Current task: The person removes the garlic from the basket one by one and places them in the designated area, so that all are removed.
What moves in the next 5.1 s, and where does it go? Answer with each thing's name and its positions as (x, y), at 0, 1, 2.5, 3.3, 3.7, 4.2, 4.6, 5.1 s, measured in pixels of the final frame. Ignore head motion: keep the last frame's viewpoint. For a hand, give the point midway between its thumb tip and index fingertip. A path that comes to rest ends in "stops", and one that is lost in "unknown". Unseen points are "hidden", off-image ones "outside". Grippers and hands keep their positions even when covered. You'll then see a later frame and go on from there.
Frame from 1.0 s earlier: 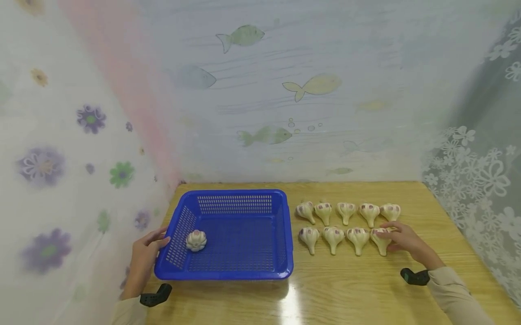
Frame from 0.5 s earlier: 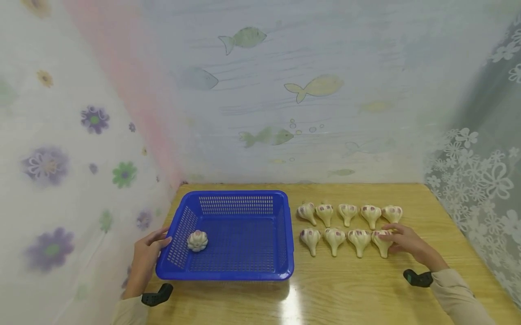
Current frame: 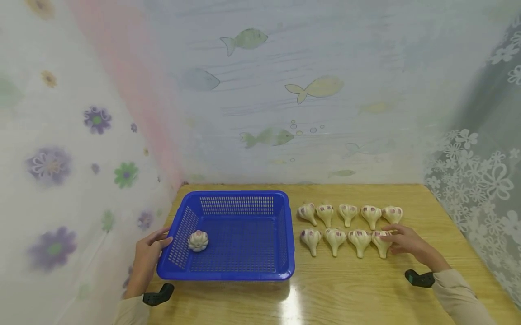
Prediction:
right hand: (379, 233) (381, 231) (339, 215) (290, 215) (266, 220) (244, 228) (229, 233) (215, 239)

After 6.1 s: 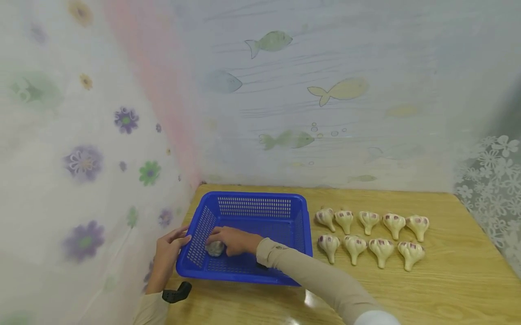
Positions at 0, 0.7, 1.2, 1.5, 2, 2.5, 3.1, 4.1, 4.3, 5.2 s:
white garlic bulb with purple streaks: (215, 246) (223, 250) (238, 238) (245, 234) (256, 228) (266, 223) (277, 219) (304, 216) (310, 217) (340, 222)
right hand: (216, 247) (219, 253) (233, 241) (240, 237) (249, 232) (260, 228) (270, 223) (296, 218) (302, 219) (331, 223)

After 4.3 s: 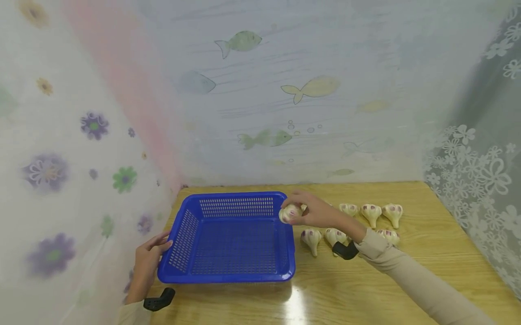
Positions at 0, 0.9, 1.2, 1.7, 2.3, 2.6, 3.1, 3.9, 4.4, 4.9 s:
white garlic bulb with purple streaks: (290, 213) (319, 216) (331, 213) (358, 209) (379, 211) (385, 214) (393, 217) (410, 227) (416, 238) (408, 242)
right hand: (282, 216) (311, 218) (322, 214) (348, 206) (367, 208) (374, 210) (383, 212) (401, 222) (407, 232) (402, 235)

